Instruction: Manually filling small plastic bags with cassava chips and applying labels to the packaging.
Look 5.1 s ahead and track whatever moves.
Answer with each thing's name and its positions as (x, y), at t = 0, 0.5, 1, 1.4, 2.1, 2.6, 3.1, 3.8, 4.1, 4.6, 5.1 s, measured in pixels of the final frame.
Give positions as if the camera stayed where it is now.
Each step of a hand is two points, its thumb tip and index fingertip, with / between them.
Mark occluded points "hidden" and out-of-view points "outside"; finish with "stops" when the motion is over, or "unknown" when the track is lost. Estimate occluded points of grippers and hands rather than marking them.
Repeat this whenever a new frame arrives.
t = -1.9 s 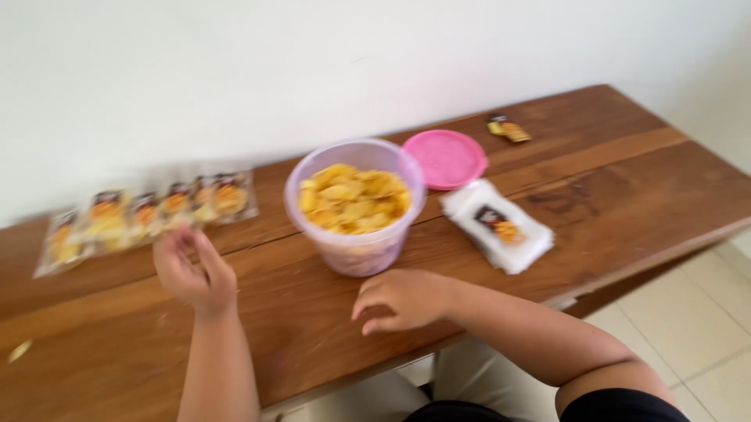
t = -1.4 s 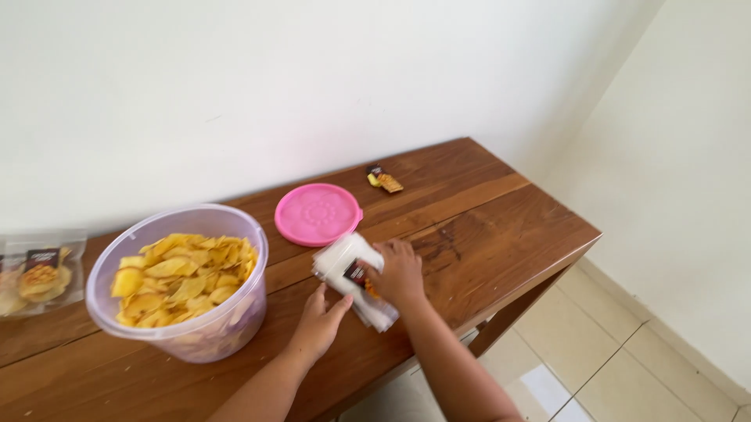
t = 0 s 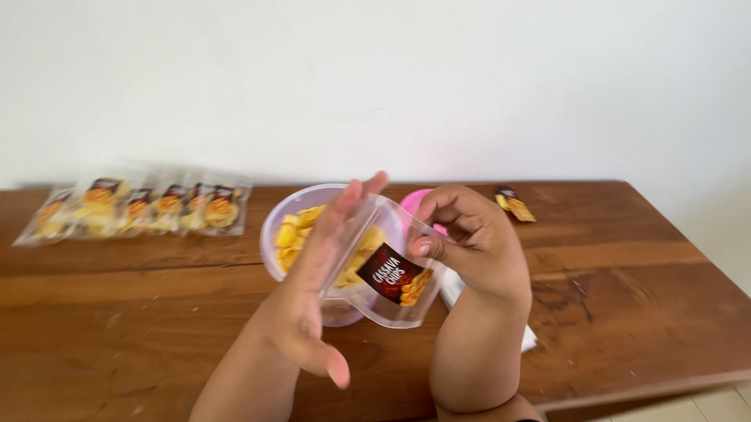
clear zip bag with cassava chips label: (385, 264) (387, 225) (342, 189) (355, 198) (358, 198) (348, 191) (296, 216) (263, 218) (286, 225) (310, 225) (330, 222)
left hand: (342, 387)/(351, 180) (347, 220)/(367, 193) (351, 217)/(376, 210) (366, 237)/(374, 206) (356, 226)/(365, 228) (348, 221)/(363, 223) (342, 266)/(318, 152) (304, 233)/(288, 175) (310, 233)/(322, 187) (326, 196)/(329, 185) (357, 223)/(355, 179)
right hand: (408, 249)/(416, 211) (388, 189)/(403, 174) (343, 246)/(357, 228) (358, 245)/(367, 235) (365, 220)/(373, 240) (369, 216)/(388, 239) (374, 210)/(374, 211) (314, 306)/(304, 224) (317, 302)/(301, 234) (364, 293)/(339, 236) (381, 313)/(340, 228)

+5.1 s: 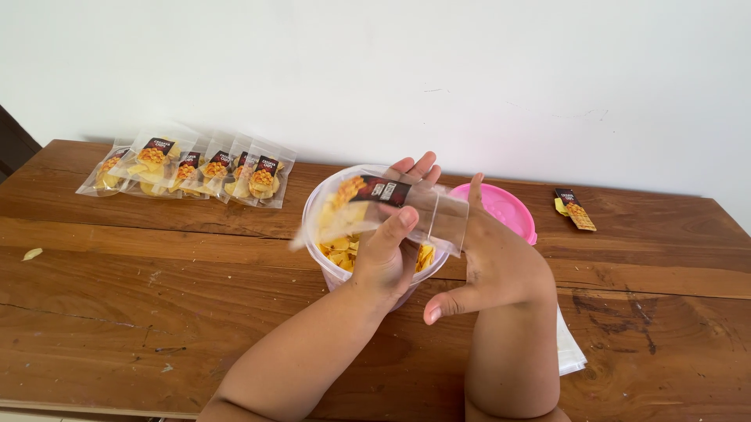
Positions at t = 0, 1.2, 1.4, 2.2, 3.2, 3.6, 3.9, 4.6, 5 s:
clear zip bag with cassava chips label: (381, 209) (420, 172) (379, 248) (386, 349) (380, 340) (381, 337) stops
pinch of yellow cassava chips: hidden hidden hidden hidden (382, 230) (377, 229) (387, 250) (383, 301) (396, 297)
left hand: (410, 213)/(409, 163) (221, 166)/(140, 122) (403, 295)/(383, 163) (351, 370)/(431, 348) (332, 350)/(431, 340) (333, 342)/(435, 329) (339, 338)/(436, 328) (341, 329)/(432, 321) (339, 332)/(431, 321)
right hand: (426, 318)/(388, 217) (450, 289)/(418, 193) (446, 333)/(374, 244) (372, 282)/(347, 244) (394, 237)/(391, 227) (392, 226)/(388, 222) (400, 243)/(405, 243) (394, 290)/(394, 293) (411, 291)/(409, 290)

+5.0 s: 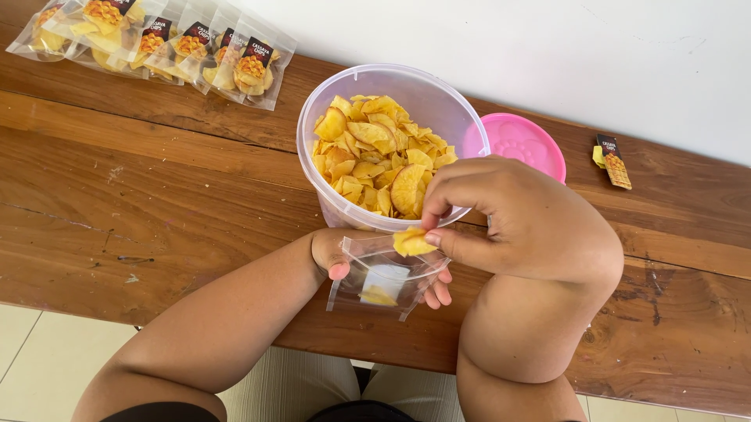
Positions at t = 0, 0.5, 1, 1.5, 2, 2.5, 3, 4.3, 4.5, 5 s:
pinch of yellow cassava chips: (412, 241) (372, 305) hidden hidden hidden hidden hidden hidden hidden hidden
large round cassava chip: (410, 189) (409, 184) (425, 204) (377, 288) (371, 288) (371, 288) hidden hidden hidden hidden
yellow cassava chip: hidden hidden hidden hidden hidden hidden hidden (419, 154) (437, 212) hidden
left hand: (335, 273)/(445, 272) (324, 298)/(405, 304) (339, 282)/(441, 289) (341, 286)/(440, 287) (329, 280)/(440, 281) (331, 280)/(440, 282) stops
right hand: (433, 237)/(429, 236) (406, 206)/(402, 174) (446, 186)/(447, 179) (429, 187)/(423, 163) (438, 157)/(428, 136) (424, 156)/(411, 140) (413, 247)/(399, 214) (428, 149)/(411, 143) (435, 200)/(421, 191) (422, 198)/(398, 180)

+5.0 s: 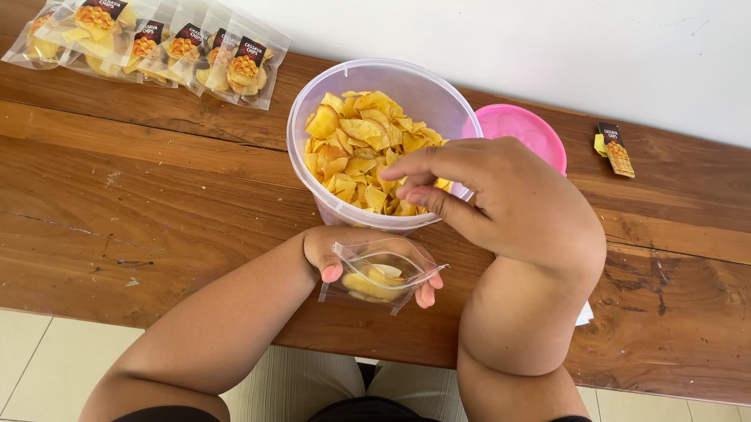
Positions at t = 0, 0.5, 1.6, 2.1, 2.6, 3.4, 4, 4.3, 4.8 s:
yellow cassava chip: hidden hidden (377, 245) (370, 287) hidden hidden hidden hidden hidden
pinch of yellow cassava chips: hidden hidden hidden hidden hidden (396, 159) (398, 171) (394, 240) (382, 238)
left hand: (327, 274)/(435, 283) (323, 291)/(432, 296) (339, 278)/(435, 275) (316, 288)/(419, 291) (320, 283)/(420, 288) (315, 282)/(419, 290) (318, 273)/(420, 289) (324, 275)/(421, 279) (330, 258)/(423, 277)
right hand: (413, 193)/(388, 176) (396, 211)/(403, 180) (385, 239)/(362, 230) (381, 212)/(379, 168) (398, 187)/(384, 168) (416, 157)/(409, 153) (419, 159)/(399, 156) (401, 222)/(384, 226) (409, 221)/(394, 227)

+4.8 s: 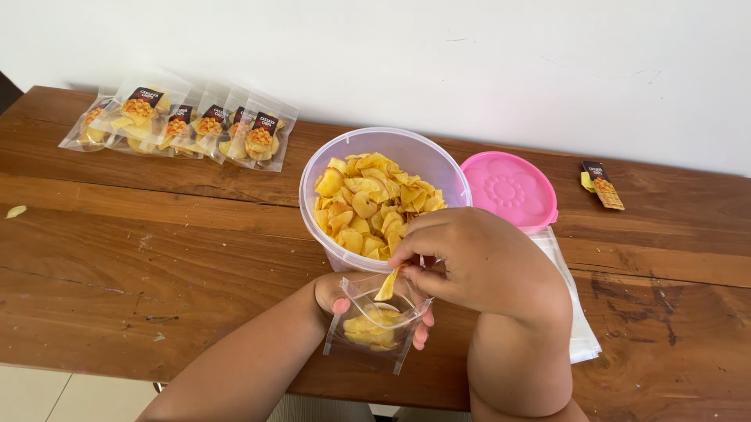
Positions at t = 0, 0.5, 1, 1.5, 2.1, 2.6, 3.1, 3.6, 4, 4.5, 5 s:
clear zip bag with cassava chips label: (374, 320) (367, 326) (395, 328) (402, 321) (413, 337) (375, 323) (376, 325) (377, 320) (375, 321) (370, 319) (368, 323)
pinch of yellow cassava chips: hidden hidden hidden hidden hidden hidden hidden hidden (393, 213) (395, 205) (392, 278)
left hand: (342, 306)/(428, 319) (352, 307)/(401, 319) (405, 351)/(422, 336) (346, 357)/(456, 323) (347, 369)/(454, 330) (329, 349)/(433, 332) (335, 338)/(437, 329) (330, 328)/(437, 327) (329, 328)/(436, 325) (331, 323)/(434, 321) (342, 323)/(430, 319)
right hand: (410, 268)/(397, 274) (375, 353)/(390, 315) (429, 317)/(439, 321) (459, 300)/(438, 312) (457, 340)/(471, 352) (373, 209)/(370, 196) (373, 226)/(379, 212) (400, 255)/(385, 220) (393, 230)/(383, 216) (390, 201)/(379, 191) (398, 259)/(386, 254)

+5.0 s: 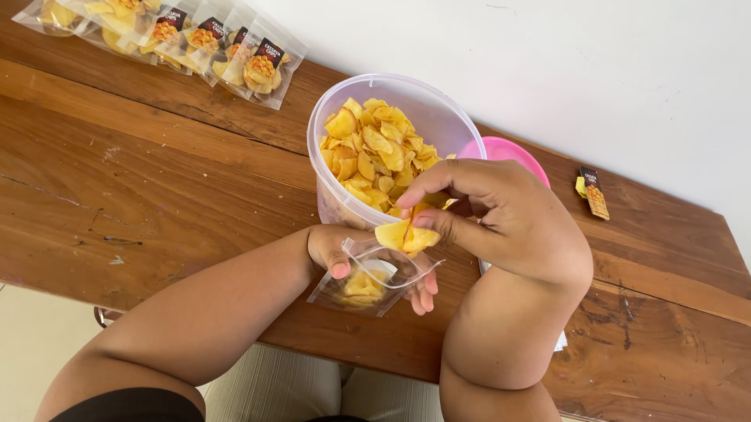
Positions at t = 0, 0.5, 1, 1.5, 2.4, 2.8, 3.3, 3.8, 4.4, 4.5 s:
clear zip bag with cassava chips label: (366, 279) (367, 276) (369, 274) (372, 273) (449, 296) (457, 303) (452, 293) (448, 295) stops
left hand: (341, 274)/(430, 286) (341, 266)/(432, 286) (344, 268)/(432, 284) (347, 267)/(432, 281) (458, 307)/(434, 304) (471, 293)/(475, 288) (455, 288)/(461, 257) (455, 275)/(461, 272) (448, 250)/(463, 256) (438, 246)/(460, 257)
right hand: (416, 215)/(405, 207) (415, 221)/(400, 215) (406, 229)/(393, 203) (390, 229)/(379, 213) (461, 283)/(451, 286) (482, 284)/(492, 261) (459, 284)/(476, 311) (462, 277)/(469, 302) (461, 264)/(470, 286) (468, 266)/(476, 293)

